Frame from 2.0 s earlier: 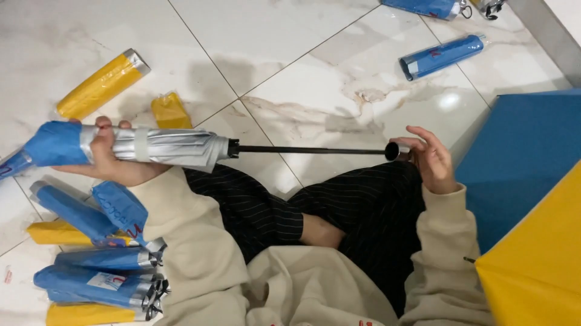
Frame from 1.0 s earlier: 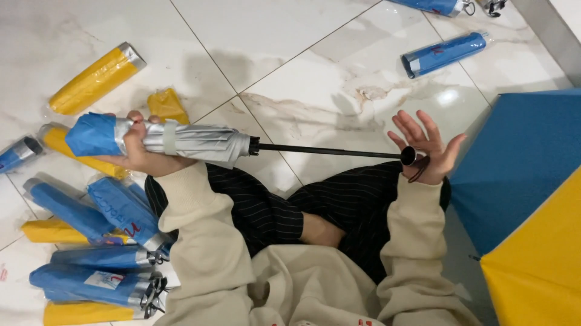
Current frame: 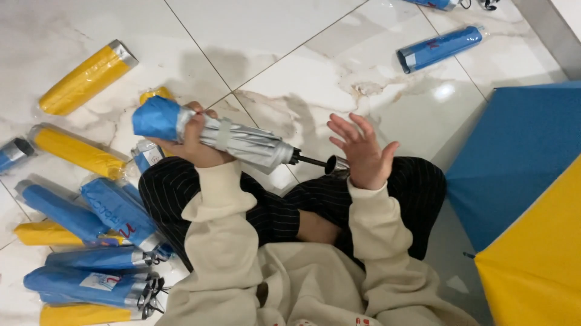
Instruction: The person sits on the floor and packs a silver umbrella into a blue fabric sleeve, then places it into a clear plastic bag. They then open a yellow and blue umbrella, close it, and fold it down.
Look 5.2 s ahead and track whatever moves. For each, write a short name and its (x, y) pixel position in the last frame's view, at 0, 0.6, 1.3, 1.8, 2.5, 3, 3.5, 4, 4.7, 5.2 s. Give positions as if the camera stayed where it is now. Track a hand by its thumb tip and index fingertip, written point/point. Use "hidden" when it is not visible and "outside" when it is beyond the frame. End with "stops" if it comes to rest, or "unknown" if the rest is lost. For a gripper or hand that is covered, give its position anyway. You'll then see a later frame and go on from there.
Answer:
silver folding umbrella with blue tip: (222, 136) (257, 139) (261, 135) (255, 149) (250, 156) (252, 154) (290, 129) (270, 125) stops
blue fabric umbrella sleeve: (118, 212) (118, 212) (118, 212) (118, 212) (118, 212) (118, 212) (118, 212) (118, 212) (137, 190) (135, 127)
clear plastic bag with lettering: (117, 212) (117, 212) (117, 212) (117, 212) (117, 212) (117, 212) (117, 212) (117, 212) (134, 190) (121, 131)
left hand: (201, 116)/(163, 103) (242, 119)/(182, 121) (230, 112)/(183, 97) (189, 129)/(187, 114) (180, 133)/(176, 123) (195, 124)/(189, 116) (271, 95)/(242, 86) (246, 139)/(239, 129) (176, 204)/(159, 204) (195, 141)/(166, 133)
right hand: (401, 147)/(355, 115) (350, 160)/(330, 131) (326, 161)/(321, 153) (314, 176)/(328, 156) (319, 186)/(325, 163) (316, 192)/(318, 165) (296, 168)/(309, 146) (269, 161)/(279, 132) (153, 224)/(148, 195) (215, 168)/(223, 139)

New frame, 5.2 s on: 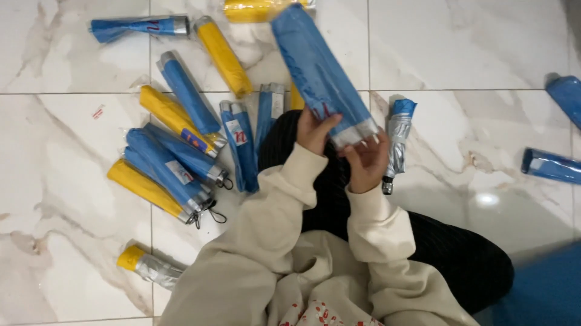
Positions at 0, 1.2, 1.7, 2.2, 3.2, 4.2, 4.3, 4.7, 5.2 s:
silver folding umbrella with blue tip: (397, 143) (397, 143) (397, 143) (397, 143) (397, 143) (416, 175) (408, 172) (408, 170) (404, 173)
blue fabric umbrella sleeve: (320, 74) (384, 142) (411, 136) (380, 136) (389, 124) (379, 93) (380, 97) (383, 101) (405, 113)
clear plastic bag with lettering: (319, 72) (340, 80) (355, 85) stops
left hand: (342, 114)/(324, 92) (362, 105)/(338, 102) (386, 127)/(373, 137) (386, 134)/(369, 134) (380, 156)/(388, 156) (388, 125)/(381, 124) (388, 126)/(381, 124) (387, 134)/(384, 129) (394, 147)/(393, 144)
right hand: (346, 147)/(374, 129) (410, 171)/(413, 171) (394, 168)/(398, 171) (391, 176)/(393, 175) (396, 162)/(395, 155) (407, 178)/(409, 156) (397, 181)/(403, 165) (395, 184)/(407, 165) (389, 188)/(407, 152)

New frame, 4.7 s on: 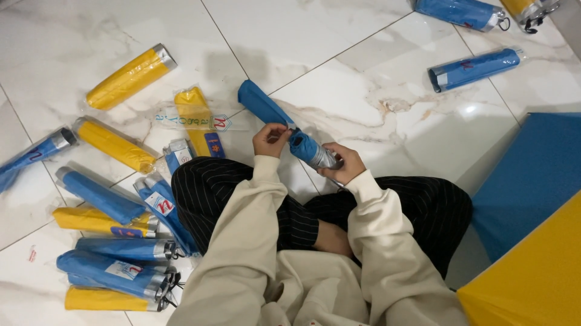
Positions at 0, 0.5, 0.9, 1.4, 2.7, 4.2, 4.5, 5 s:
silver folding umbrella with blue tip: (318, 156) (318, 161) (323, 156) (323, 152) (321, 155) (327, 148) stops
blue fabric umbrella sleeve: (265, 106) (288, 107) (293, 102) (291, 100) (303, 97) (297, 86) (298, 87) (286, 98)
left hand: (291, 131)/(285, 128) (301, 139)/(299, 137) (297, 139)/(298, 136) (298, 140)/(297, 138) (297, 146)/(303, 137) (310, 141)/(312, 145) (302, 139)/(306, 138) (300, 143)/(302, 140)
right hand: (319, 171)/(321, 148) (317, 178)/(314, 138) (322, 171)/(321, 142) (323, 165)/(323, 138) (320, 167)/(320, 142) (326, 162)/(327, 136) (320, 164)/(322, 137) (319, 163)/(321, 135)

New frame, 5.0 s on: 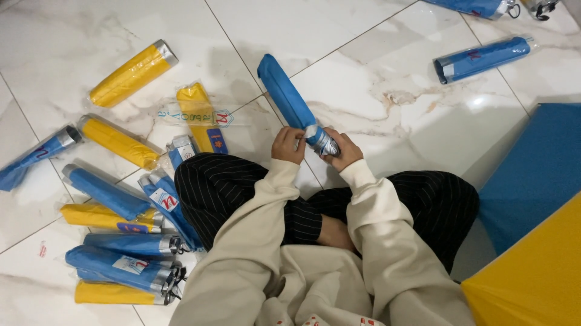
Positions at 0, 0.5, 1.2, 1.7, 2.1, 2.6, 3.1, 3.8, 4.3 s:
silver folding umbrella with blue tip: (324, 142) (325, 139) (309, 145) (306, 143) (309, 149) (306, 143) (296, 150) (309, 158) (302, 153)
blue fabric umbrella sleeve: (286, 92) (283, 88) (283, 74) (287, 58) (287, 74) (298, 66) (278, 69) (279, 76) (269, 90)
left hand: (301, 137)/(303, 134) (310, 136)/(311, 141) (292, 123)/(287, 120) (282, 121)/(280, 111) (290, 124)/(292, 121) (272, 113)/(281, 115) (290, 118)/(276, 109) (298, 121)/(281, 112) (289, 120)/(277, 119)
right hand: (321, 158)/(323, 129) (320, 154)/(325, 125) (307, 156)/(314, 129) (293, 142)/(308, 112) (298, 148)/(312, 121) (297, 151)/(313, 125) (288, 173)/(311, 139) (300, 171)/(301, 158) (302, 172)/(314, 154)

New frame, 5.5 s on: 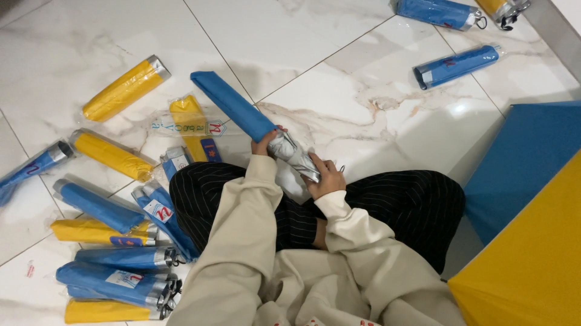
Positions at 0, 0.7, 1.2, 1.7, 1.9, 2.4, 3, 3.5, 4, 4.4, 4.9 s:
silver folding umbrella with blue tip: (292, 154) (288, 155) (296, 151) (285, 150) (295, 147) (305, 147) (306, 144) (308, 146) (303, 156) (310, 156) (321, 155)
blue fabric umbrella sleeve: (233, 105) (235, 104) (274, 105) (260, 104) (283, 109) (287, 119) (287, 120) (288, 123) (285, 127) (289, 131) (301, 137)
left hand: (281, 125)/(270, 125) (275, 129)/(264, 123) (300, 129)/(273, 125) (293, 131)/(264, 127) (316, 138)/(289, 127) (309, 135)/(294, 142) (301, 149)/(291, 134) (299, 158)/(292, 139) (307, 144)/(276, 140) (296, 149)/(275, 138) (278, 135)/(271, 121)
right hand: (309, 178)/(309, 154) (296, 179)/(307, 164) (303, 164)/(299, 174) (300, 166)/(295, 166) (314, 156)/(294, 165) (311, 167)/(320, 152) (315, 164)/(325, 154) (316, 164)/(325, 154) (304, 172)/(326, 149) (311, 166)/(318, 151) (321, 171)/(334, 152)

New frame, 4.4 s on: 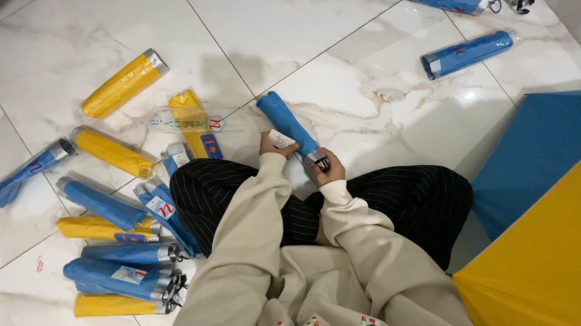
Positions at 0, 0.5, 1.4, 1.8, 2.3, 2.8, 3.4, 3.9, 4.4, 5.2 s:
silver folding umbrella with blue tip: (310, 152) (322, 151) hidden hidden hidden hidden hidden hidden hidden hidden
blue fabric umbrella sleeve: (289, 126) (301, 132) (297, 129) (300, 130) (300, 129) (298, 127) (300, 124) (315, 142) (319, 150) (315, 150)
clear plastic bag with lettering: (191, 123) (191, 123) (194, 122) (236, 119) (243, 125) (240, 124) (234, 121) (243, 121) (242, 125) (249, 126)
left hand: (297, 144)/(275, 133) (277, 131)/(271, 116) (244, 125)/(242, 111) (271, 128)/(271, 114) (282, 135)/(282, 120) (279, 134)/(278, 116) (270, 131)/(271, 110) (282, 132)/(285, 115) (286, 136)/(288, 126) (291, 145)/(300, 134)
right hand: (312, 163)/(319, 146) (322, 166)/(336, 147) (316, 156)/(317, 156) (310, 167)/(315, 159) (319, 150)/(331, 133) (304, 142)/(308, 130) (299, 142)/(310, 117) (320, 158)/(316, 129) (325, 166)/(318, 138) (321, 169)/(316, 131)

